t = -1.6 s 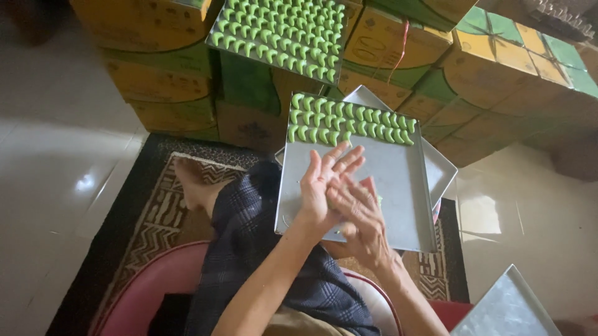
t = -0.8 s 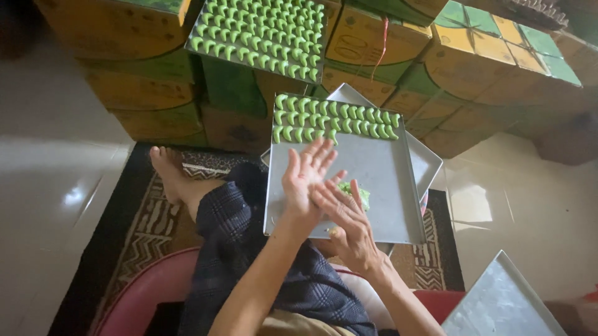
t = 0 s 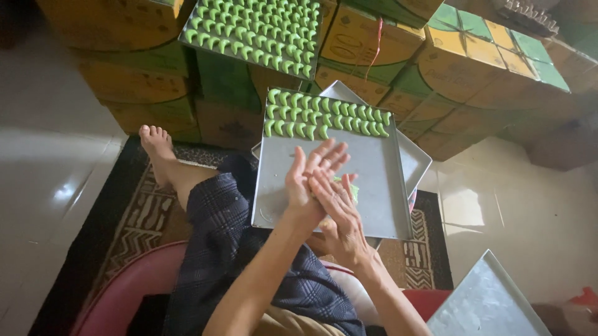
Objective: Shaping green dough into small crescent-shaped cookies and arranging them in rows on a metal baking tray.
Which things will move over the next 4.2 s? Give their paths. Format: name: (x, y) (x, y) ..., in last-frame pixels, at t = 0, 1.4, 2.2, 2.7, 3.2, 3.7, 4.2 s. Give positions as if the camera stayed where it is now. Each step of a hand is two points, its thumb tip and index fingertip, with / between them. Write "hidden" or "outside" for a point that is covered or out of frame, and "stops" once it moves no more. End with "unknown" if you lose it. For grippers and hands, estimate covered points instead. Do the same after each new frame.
small green dough crescent: hidden (333, 172) (342, 167) (337, 136) (332, 135) stops
left hand: (294, 148)/(332, 138) (324, 166)/(327, 165) (326, 167)/(329, 162) (292, 164)/(293, 154) (276, 162)/(285, 149) (264, 167)/(278, 152) (265, 167)/(278, 154)
right hand: (320, 229)/(311, 178) (326, 181)/(334, 163) (345, 171)/(348, 163) (343, 137)/(341, 128) (343, 131)/(341, 121) (311, 152)/(299, 153) (337, 172)/(327, 169)

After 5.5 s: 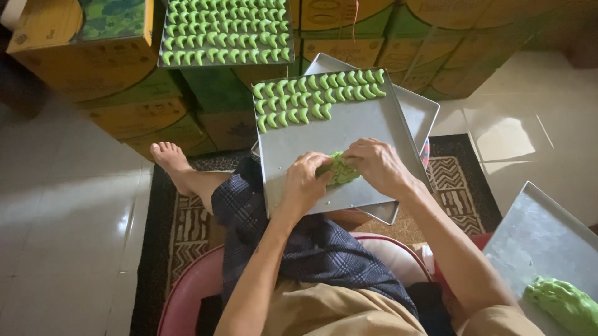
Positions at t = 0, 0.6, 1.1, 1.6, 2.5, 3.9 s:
left hand: (331, 173)/(333, 162) (333, 167)/(335, 162) (349, 151)/(349, 143) (349, 149)/(349, 140) (335, 140)/(343, 138) (341, 146)/(343, 143)
right hand: (347, 159)/(343, 158) (355, 153)/(349, 145) (348, 165)/(350, 143) (350, 158)/(351, 144) (351, 163)/(347, 157) (351, 160)/(355, 152)

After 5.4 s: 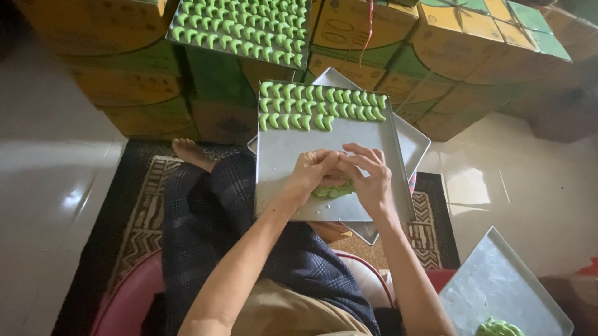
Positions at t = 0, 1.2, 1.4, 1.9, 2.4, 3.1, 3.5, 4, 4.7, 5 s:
small green dough crescent: hidden hidden hidden (362, 197) hidden hidden hidden hidden (300, 177) (337, 170)
left hand: (339, 153)/(346, 156) (311, 138)/(343, 134) (301, 133)/(334, 125) (317, 142)/(353, 138) (320, 144)/(352, 137) (338, 153)/(366, 148) (329, 151)/(362, 149) (274, 140)/(307, 126) (267, 141)/(305, 125) (315, 148)/(338, 142)
right hand: (340, 163)/(340, 159) (339, 203)/(329, 160) (353, 227)/(330, 185) (350, 218)/(341, 169) (359, 237)/(346, 185) (380, 240)/(360, 187) (366, 231)/(354, 180) (328, 248)/(301, 189) (316, 190)/(309, 161) (341, 176)/(340, 167)

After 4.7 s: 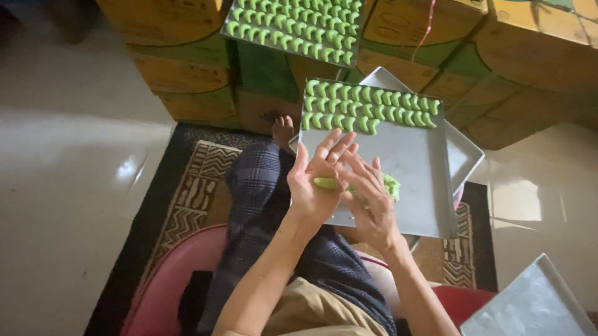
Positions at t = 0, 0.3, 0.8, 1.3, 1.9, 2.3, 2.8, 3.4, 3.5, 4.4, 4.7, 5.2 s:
small green dough crescent: (325, 183) (360, 179) (386, 165) (398, 144) (376, 129) stops
small green dough crescent: hidden hidden hidden hidden hidden hidden hidden (404, 182) (397, 182) (378, 177) (375, 175) (372, 181)
left hand: (297, 142)/(336, 128) (343, 152)/(368, 148) (376, 166)/(378, 158) (359, 168)/(360, 151) (342, 167)/(344, 155) (341, 169)/(344, 158) (361, 173)/(363, 161) (372, 180)/(378, 167) (385, 184)/(388, 171) (373, 181)/(380, 173) (374, 175)/(382, 184) (360, 170)/(374, 159)
right hand: (339, 196)/(336, 166) (367, 183)/(367, 175) (388, 172)/(390, 159) (400, 148)/(406, 134) (381, 128)/(380, 123) (393, 141)/(392, 131) (378, 195)/(381, 178) (404, 182)/(412, 163) (399, 183)/(401, 172) (381, 181)/(384, 176) (377, 184)/(379, 177) (372, 185)/(373, 172)

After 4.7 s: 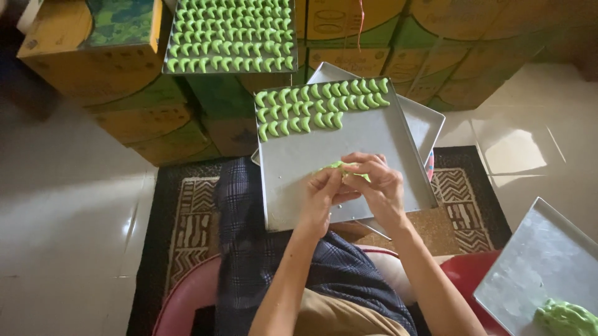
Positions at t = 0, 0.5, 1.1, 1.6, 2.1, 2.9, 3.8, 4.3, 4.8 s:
small green dough crescent: (340, 168) (339, 174) hidden hidden (329, 186) hidden hidden hidden (324, 192)
left hand: (341, 168)/(351, 175) (324, 167)/(338, 152) (287, 150)/(330, 127) (271, 146)/(305, 121) (286, 156)/(324, 131) (269, 154)/(300, 128) (277, 153)/(314, 129) (286, 157)/(321, 135) (293, 153)/(324, 130)
right hand: (344, 177)/(344, 169) (341, 179)/(336, 166) (317, 213)/(312, 174) (325, 232)/(311, 187) (325, 215)/(323, 168) (334, 243)/(312, 198) (326, 244)/(308, 190) (333, 238)/(308, 188) (329, 193)/(325, 181)

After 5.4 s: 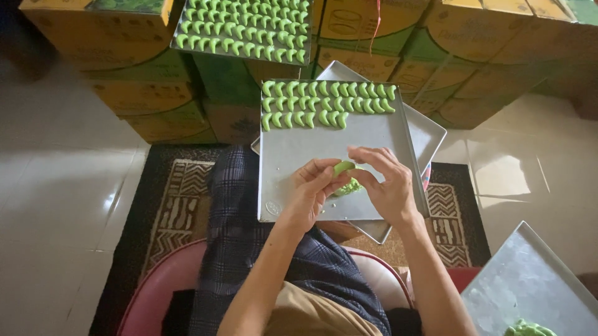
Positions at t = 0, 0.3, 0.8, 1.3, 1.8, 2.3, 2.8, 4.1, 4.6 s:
small green dough crescent: (343, 168) (340, 166) (365, 122) (351, 122) stops
left hand: (334, 168)/(339, 162) (336, 168)/(340, 162) (317, 169)/(322, 159) (314, 172)/(320, 163) (313, 171)/(319, 163) (315, 171)/(320, 163) (315, 170)/(318, 163) (343, 165)/(340, 155) (334, 168)/(336, 158)
right hand: (347, 169)/(348, 153) (346, 166)/(346, 161) (370, 119)/(371, 110) (353, 117)/(351, 111) (362, 154)/(360, 142) (354, 184)/(353, 166) (366, 173)/(362, 166) (347, 168)/(342, 160) (333, 173)/(342, 157)

